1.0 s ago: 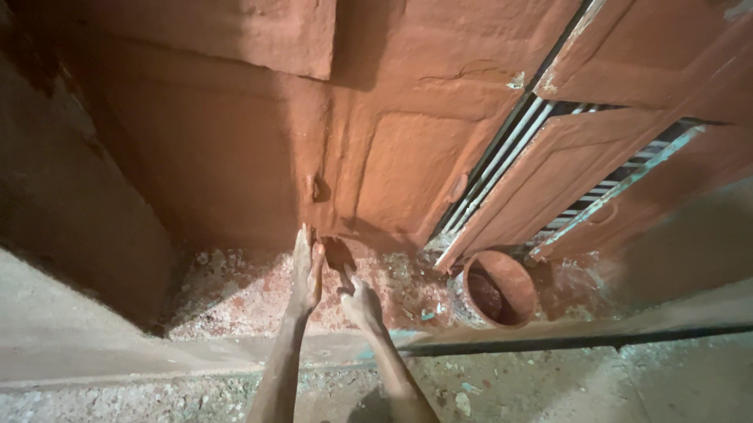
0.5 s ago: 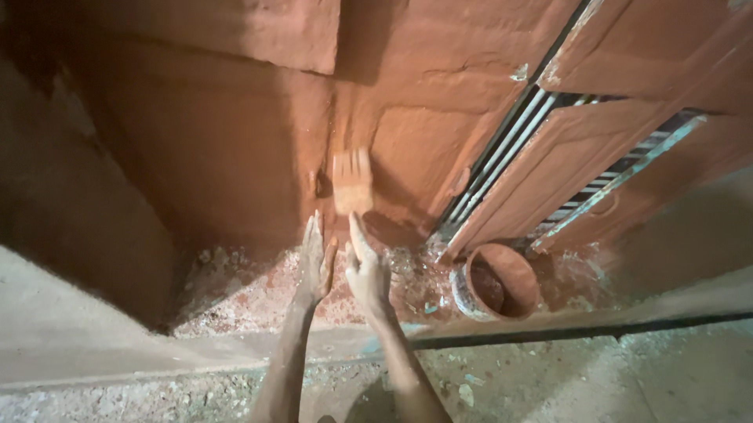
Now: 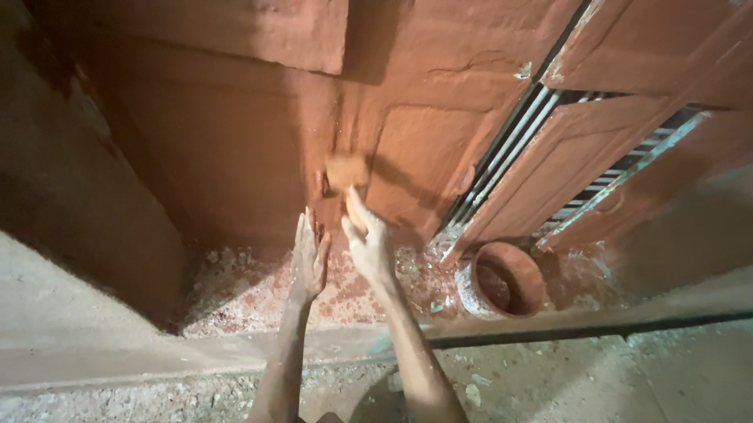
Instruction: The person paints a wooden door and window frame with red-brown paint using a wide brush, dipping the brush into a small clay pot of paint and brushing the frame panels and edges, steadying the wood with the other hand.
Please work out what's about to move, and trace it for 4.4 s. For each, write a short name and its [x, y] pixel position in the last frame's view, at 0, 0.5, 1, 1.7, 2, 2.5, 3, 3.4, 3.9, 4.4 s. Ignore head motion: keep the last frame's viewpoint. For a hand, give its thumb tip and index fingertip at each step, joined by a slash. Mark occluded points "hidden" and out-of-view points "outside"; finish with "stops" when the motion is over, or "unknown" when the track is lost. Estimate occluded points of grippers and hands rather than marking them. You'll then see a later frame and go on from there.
wide paint brush: [348, 181] [332, 247] [342, 218] [366, 192] [354, 247] [360, 205] [367, 171] [357, 244] [363, 167] [357, 230]
left hand: [329, 228]/[312, 199] [315, 224]/[301, 191] [317, 222]/[293, 193] [329, 226]/[311, 199] [337, 223]/[314, 195] [340, 219]/[319, 189] [341, 220]/[319, 191] [348, 219]/[327, 188] [353, 225]/[354, 195] [339, 214]/[318, 186]
right hand: [343, 218]/[351, 186] [329, 270]/[333, 243] [337, 255]/[347, 224] [369, 216]/[366, 223] [360, 252]/[346, 259] [364, 223]/[348, 234] [371, 194]/[357, 203] [350, 249]/[341, 264] [365, 194]/[353, 203] [354, 231]/[344, 243]

